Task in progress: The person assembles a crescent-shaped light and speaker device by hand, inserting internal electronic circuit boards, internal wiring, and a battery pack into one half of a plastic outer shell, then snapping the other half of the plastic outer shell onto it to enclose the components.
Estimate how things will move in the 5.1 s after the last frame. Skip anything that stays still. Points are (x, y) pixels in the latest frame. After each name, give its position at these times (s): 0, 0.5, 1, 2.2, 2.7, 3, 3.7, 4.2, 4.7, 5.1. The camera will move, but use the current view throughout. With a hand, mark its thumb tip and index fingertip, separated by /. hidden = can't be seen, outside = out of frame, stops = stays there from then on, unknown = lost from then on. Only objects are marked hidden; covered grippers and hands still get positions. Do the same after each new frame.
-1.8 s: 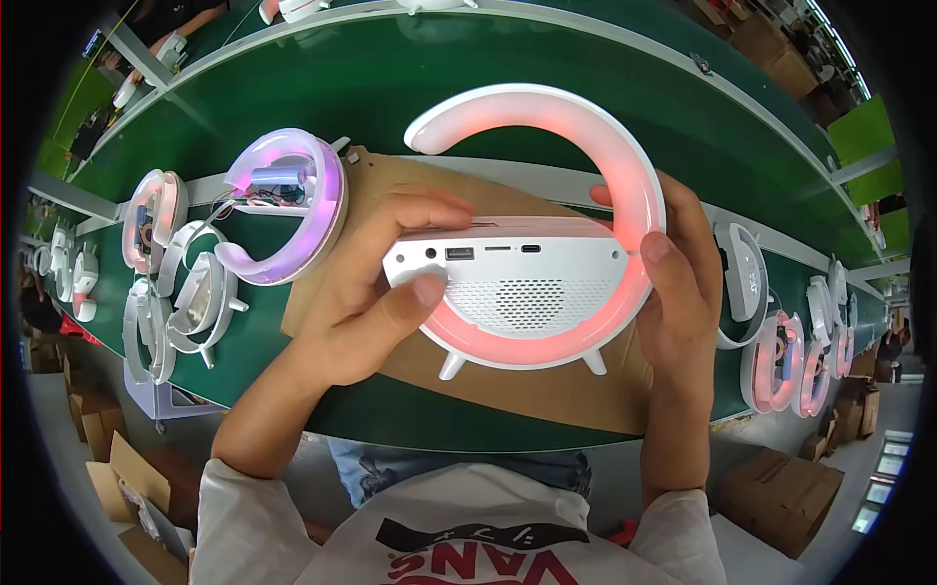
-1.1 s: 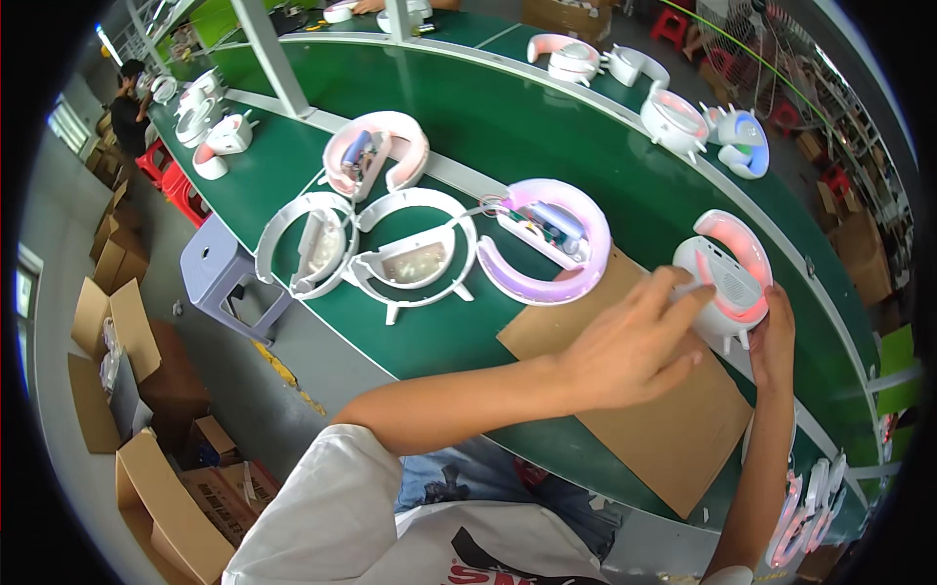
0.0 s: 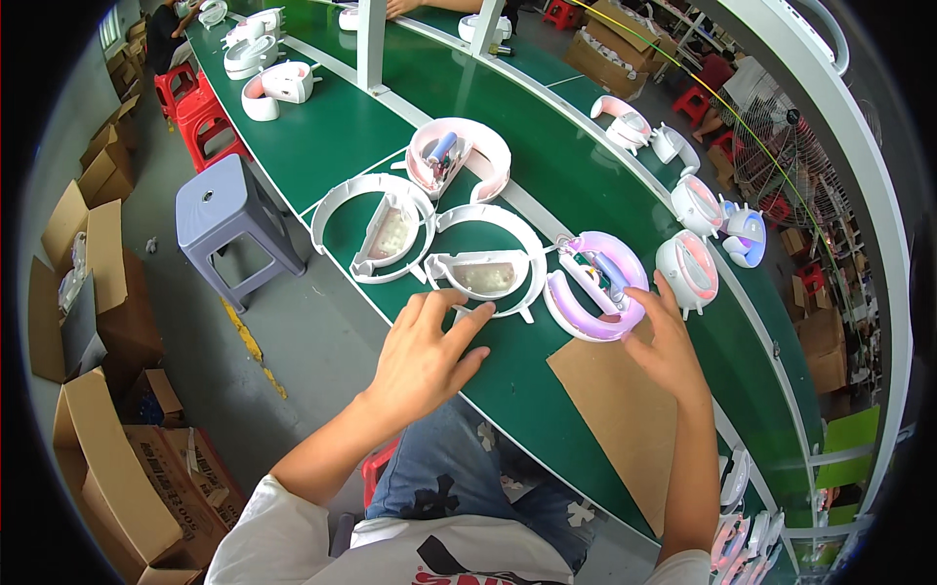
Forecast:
purple-lit shell half with electronics: (597, 285) (629, 337) (660, 443) (668, 440) (661, 442) (664, 440) (667, 450) (663, 460) stops
white shell half with clock display: (486, 265) (512, 312) (600, 356) (737, 405) (733, 408) (729, 415) (687, 377) (697, 386) stops
left hand: (480, 349)/(491, 305) (493, 375)/(506, 351) (540, 401)/(584, 391) (620, 431)/(638, 418) (619, 430)/(635, 423) (629, 434)/(640, 423) (619, 443)/(640, 438) (611, 476)/(628, 464) (617, 468)/(624, 458) (617, 458)/(615, 452)
right hand: (631, 335)/(631, 290) (635, 396)/(652, 368) (664, 498)/(683, 467) (732, 422)/(726, 402) (735, 426)/(724, 407) (728, 429)/(720, 407) (718, 389)/(705, 380) (730, 425)/(743, 411) (626, 477)/(643, 463) (657, 460)/(664, 450)

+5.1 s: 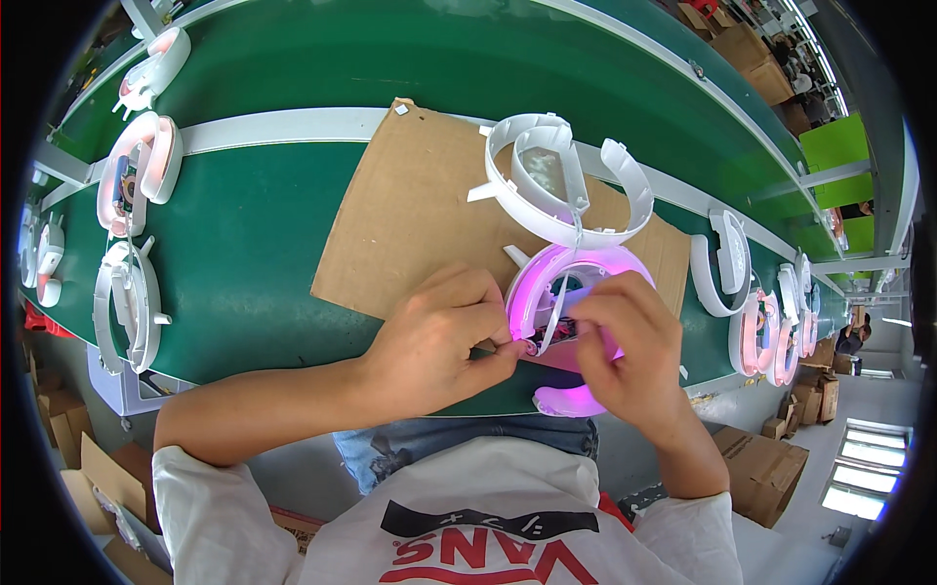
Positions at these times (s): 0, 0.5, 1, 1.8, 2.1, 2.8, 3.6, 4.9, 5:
left hand: (514, 348)/(500, 348) (513, 348)/(499, 351) (521, 362)/(517, 354) (533, 352)/(528, 346) (535, 356)/(529, 342) (522, 361)/(536, 348) (511, 348)/(518, 335) (517, 340)/(519, 324) (517, 339)/(522, 323)
right hand: (579, 324)/(577, 309) (554, 338)/(560, 329) (566, 355)/(556, 348) (551, 352)/(555, 340) (552, 351)/(558, 341) (557, 345)/(569, 339) (563, 352)/(570, 343) (558, 340)/(569, 321) (557, 345)/(567, 323)

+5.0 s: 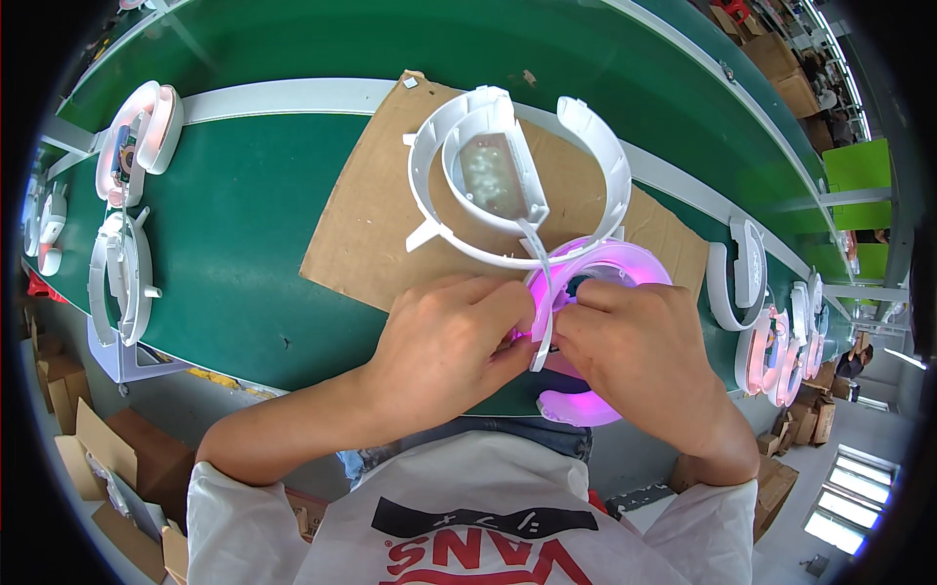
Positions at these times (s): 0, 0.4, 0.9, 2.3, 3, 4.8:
left hand: (515, 337)/(522, 321) (511, 347)/(518, 334) (509, 351)/(520, 334) (493, 358)/(507, 344) (497, 359)/(509, 345) (501, 358)/(514, 337)
right hand: (558, 348)/(570, 326) (568, 350)/(574, 335) (580, 383)/(569, 349) (588, 377)/(565, 353) (583, 364)/(576, 341) (574, 365)/(577, 335)

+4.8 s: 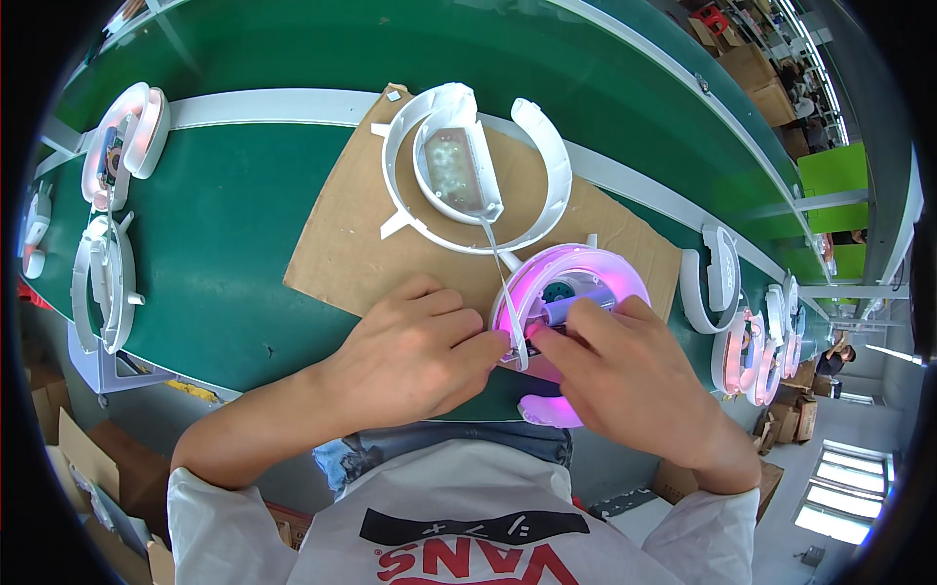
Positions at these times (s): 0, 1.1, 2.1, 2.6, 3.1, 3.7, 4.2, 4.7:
left hand: (481, 364)/(494, 343) (488, 360)/(495, 348) (486, 354)/(496, 340) (485, 356)/(501, 341) (477, 352)/(496, 343) (479, 355)/(496, 342) (479, 351)/(497, 339) (403, 156)/(371, 150)
right hand: (553, 370)/(555, 341) (571, 380)/(548, 348) (546, 357)/(551, 343) (552, 357)/(551, 333) (542, 362)/(550, 342) (551, 359)/(548, 340) (544, 357)/(544, 338) (568, 204)/(537, 187)

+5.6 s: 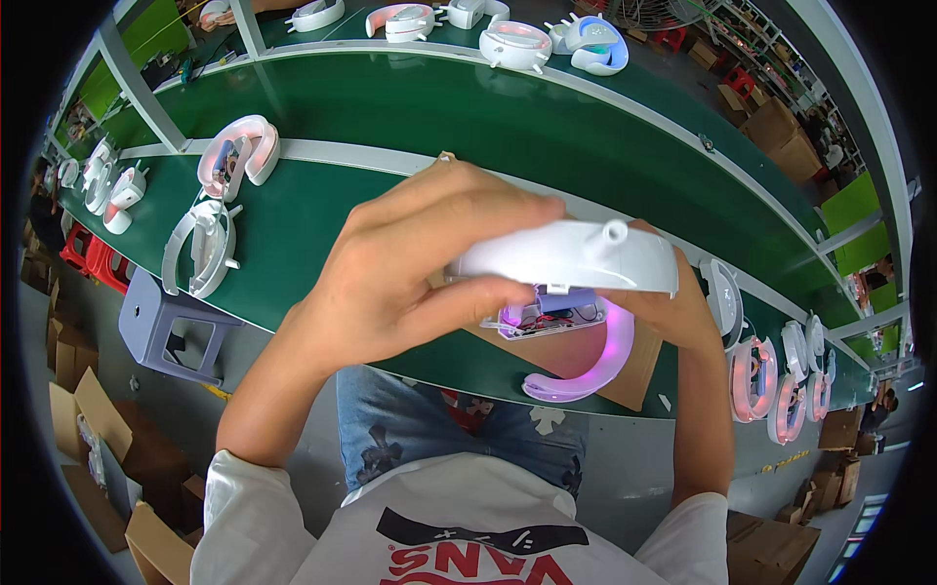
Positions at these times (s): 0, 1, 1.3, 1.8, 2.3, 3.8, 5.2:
white shell half with clock display: (574, 259) (614, 273) (581, 259) (607, 244) (625, 265) (674, 282) (641, 318)
left hand: (528, 290)/(545, 197) (522, 348)/(534, 321) (523, 328)/(527, 295) (527, 323)/(530, 304) (515, 315)/(532, 304) (548, 300)/(551, 279) (569, 332)/(592, 313)
right hand: (598, 291)/(597, 243) (640, 356)/(672, 349) (615, 346)/(644, 330) (622, 335)/(644, 317) (634, 345)/(651, 325) (642, 363)/(684, 346) (640, 388)/(672, 368)

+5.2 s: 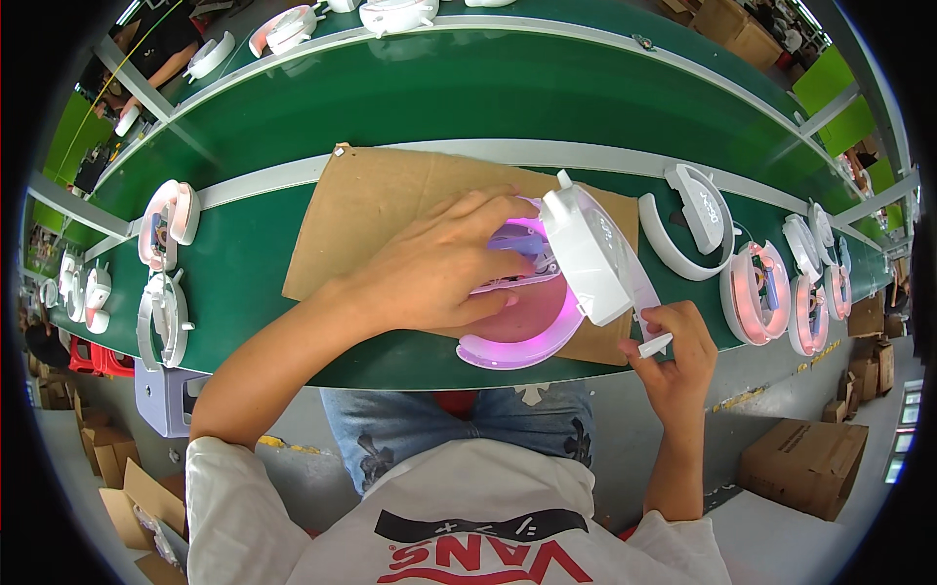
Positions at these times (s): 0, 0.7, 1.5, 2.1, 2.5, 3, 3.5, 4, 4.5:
purple-lit shell half with electronics: (518, 285) (518, 295) (524, 293) (526, 305) (522, 304) (526, 308) (530, 317) stops
white shell half with clock display: (597, 259) (576, 246) (513, 268) (517, 281) (521, 282) (524, 286) (530, 295) (534, 299) (540, 296)
left hand: (510, 298)/(532, 269) (523, 300)/(530, 271) (470, 320)/(444, 198) (481, 311)/(471, 255) (479, 300)/(477, 245) (480, 297)/(480, 247) (475, 317)/(489, 226) (475, 307)/(480, 236) (481, 306)/(484, 228)
right hand: (618, 341)/(649, 312) (600, 333)/(629, 301) (542, 363)/(524, 319) (596, 270)/(596, 248) (603, 279)/(600, 232) (583, 291)/(592, 254) (590, 279)/(586, 252) (610, 270)/(603, 264) (614, 274)/(612, 262)

